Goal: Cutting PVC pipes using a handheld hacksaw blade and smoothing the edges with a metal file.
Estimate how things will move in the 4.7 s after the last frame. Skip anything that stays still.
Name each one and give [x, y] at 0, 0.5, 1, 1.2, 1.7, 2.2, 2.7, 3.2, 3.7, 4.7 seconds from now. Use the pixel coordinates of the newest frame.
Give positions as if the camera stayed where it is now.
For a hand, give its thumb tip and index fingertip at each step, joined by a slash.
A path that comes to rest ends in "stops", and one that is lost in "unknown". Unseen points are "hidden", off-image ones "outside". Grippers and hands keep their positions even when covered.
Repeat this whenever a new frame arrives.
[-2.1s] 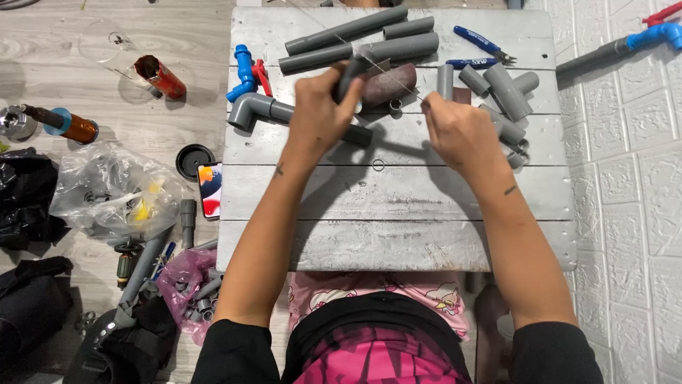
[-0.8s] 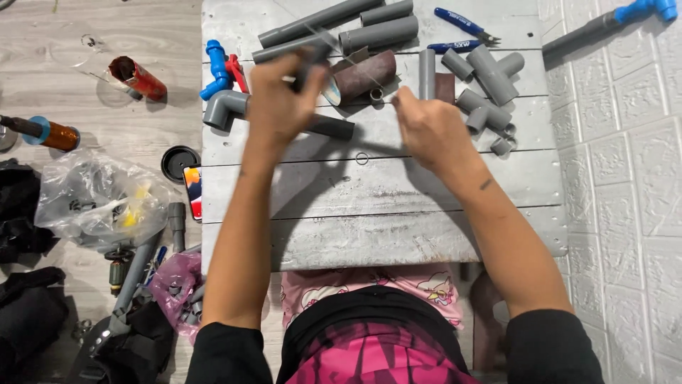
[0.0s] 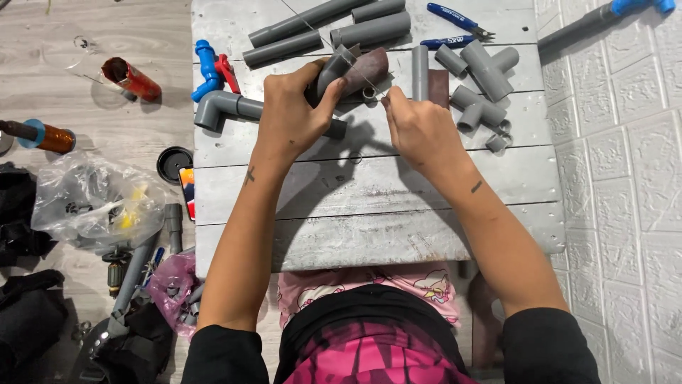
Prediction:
short grey PVC pipe with slanted end: [330, 73] [331, 64] [290, 55] [289, 54] [292, 53] [268, 40] [290, 46] [287, 47] [289, 46] [273, 45]
hacksaw blade: [332, 48] [344, 52] [324, 59] [325, 62] [315, 55] [305, 47] [329, 56] [335, 61] [336, 61] [326, 60]
left hand: [341, 80]/[335, 75] [338, 78]/[319, 64] [305, 60]/[278, 69] [302, 60]/[278, 63] [307, 64]/[281, 71] [280, 47]/[261, 39] [306, 57]/[283, 48] [307, 63]/[280, 56] [304, 59]/[276, 69] [287, 54]/[269, 57]
right hand: [395, 108]/[399, 110] [383, 111]/[389, 122] [373, 125]/[380, 136] [372, 128]/[380, 140] [366, 122]/[376, 134] [379, 126]/[381, 138] [374, 120]/[384, 128] [372, 119]/[382, 127] [376, 118]/[386, 126] [389, 119]/[389, 127]

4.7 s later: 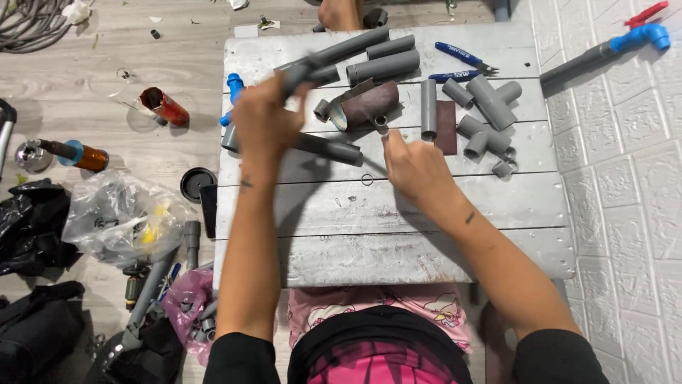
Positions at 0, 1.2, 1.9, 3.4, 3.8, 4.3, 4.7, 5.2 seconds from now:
short grey PVC pipe with slanted end: [292, 79] [278, 77] [318, 91] [318, 101] [352, 120] [364, 127] [322, 104] [277, 89]
hacksaw blade: [339, 92] [323, 85] [333, 76] [335, 88] [356, 82] [366, 81] [351, 109] [329, 113]
left hand: [304, 86]/[288, 89] [291, 83]/[267, 95] [329, 99]/[301, 106] [328, 108]/[308, 105] [360, 129]/[340, 124] [371, 137]/[346, 132] [338, 107]/[309, 119] [297, 90]/[269, 111]
right hand: [396, 145]/[396, 152] [399, 151]/[402, 159] [372, 146]/[382, 155] [380, 155]/[389, 166] [384, 142]/[391, 157] [387, 132]/[391, 147] [370, 149]/[381, 159] [367, 164]/[380, 172]

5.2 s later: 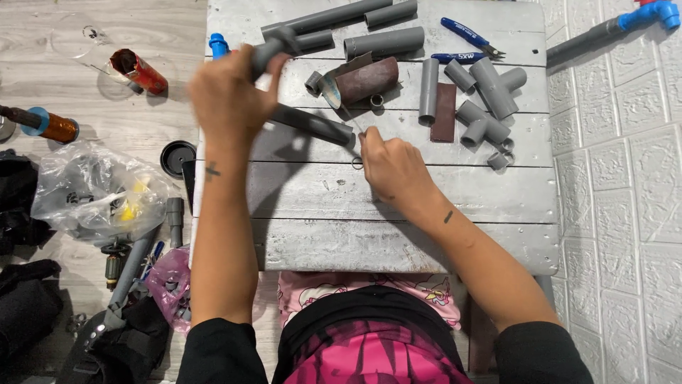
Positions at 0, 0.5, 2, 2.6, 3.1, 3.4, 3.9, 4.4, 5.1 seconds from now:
short grey PVC pipe with slanted end: [265, 53] [347, 87] [301, 59] [302, 62] [330, 81] [311, 75] [318, 81] [303, 76] [330, 84]
hacksaw blade: [323, 83] [359, 53] [336, 80] [339, 93] [345, 61] [330, 66] [345, 92] [339, 99] [350, 75]
left hand: [288, 56]/[257, 79] [360, 97]/[326, 98] [315, 68]/[286, 76] [316, 69]/[281, 81] [343, 91]/[309, 97] [327, 80]/[290, 94] [336, 87]/[295, 100] [315, 86]/[283, 88] [343, 101]/[314, 93]
right hand: [363, 141]/[376, 150] [375, 106]/[386, 120] [362, 127]/[371, 137] [370, 162]/[377, 169] [367, 129]/[378, 142] [357, 141]/[360, 158] [374, 173]/[380, 192] [369, 182]/[369, 201] [364, 160]/[371, 179]

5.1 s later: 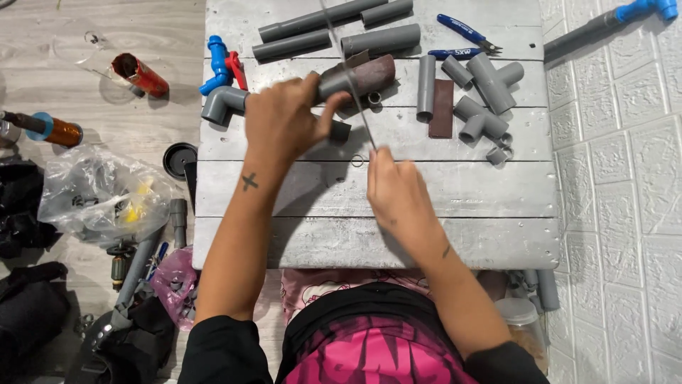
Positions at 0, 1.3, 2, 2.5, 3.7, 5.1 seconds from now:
short grey PVC pipe with slanted end: [329, 84] [409, 241] [409, 305] [412, 315] [334, 206] [377, 150]
hacksaw blade: [348, 75] [419, 170] [345, 221] [331, 224] [347, 174] [409, 106]
left hand: [342, 101]/[313, 93] [428, 259]/[386, 239] [436, 325]/[392, 289] [417, 299]/[387, 290] [347, 214]/[333, 199] [404, 154]/[399, 141]
right hand: [363, 158]/[372, 177] [438, 245]/[433, 262] [386, 295]/[386, 291] [371, 291]/[382, 290] [361, 234]/[381, 247] [416, 177]/[419, 196]

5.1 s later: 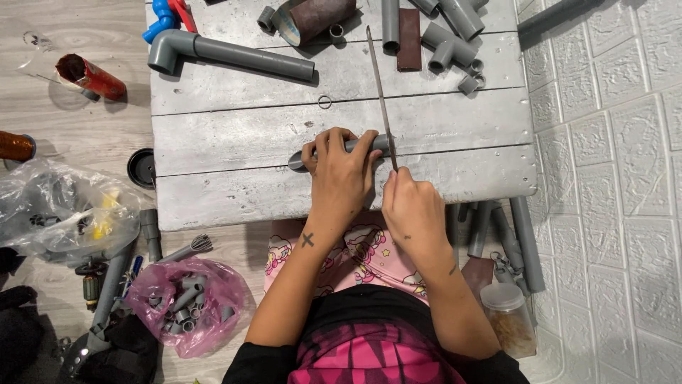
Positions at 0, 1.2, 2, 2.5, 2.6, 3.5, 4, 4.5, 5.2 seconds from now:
hacksaw blade: [382, 98] [390, 144] [382, 133] [382, 136] [374, 107] [387, 157] [375, 107] [413, 207] [376, 99]
right hand: [393, 174]/[398, 193] [402, 220]/[410, 235] [390, 211]/[398, 228] [392, 209]/[400, 228] [387, 175]/[392, 199] [396, 230]/[404, 251] [387, 180]/[391, 203] [430, 285]/[432, 298] [389, 171]/[394, 195]

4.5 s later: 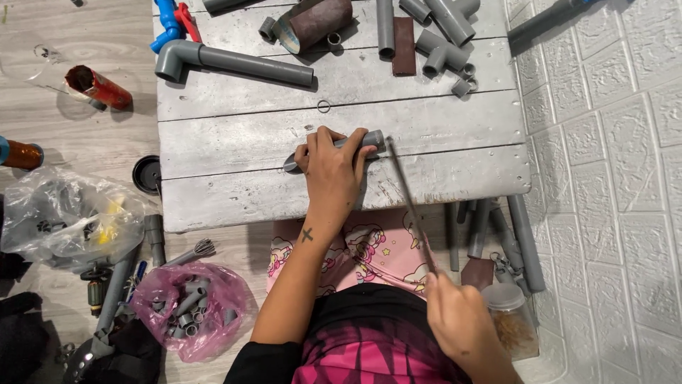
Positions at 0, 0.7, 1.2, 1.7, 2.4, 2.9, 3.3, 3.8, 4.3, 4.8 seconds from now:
hacksaw blade: [411, 206] [373, 101] [370, 91] [369, 88] [370, 89] [376, 120] [393, 184] [382, 159] [392, 183] [378, 127]
right hand: [430, 281]/[431, 294] [387, 170]/[393, 193] [387, 161]/[389, 185] [386, 155]/[388, 177] [385, 156]/[387, 179] [389, 194]/[395, 213] [403, 260]/[413, 272] [389, 233]/[398, 251] [407, 256]/[416, 274] [389, 199]/[398, 220]

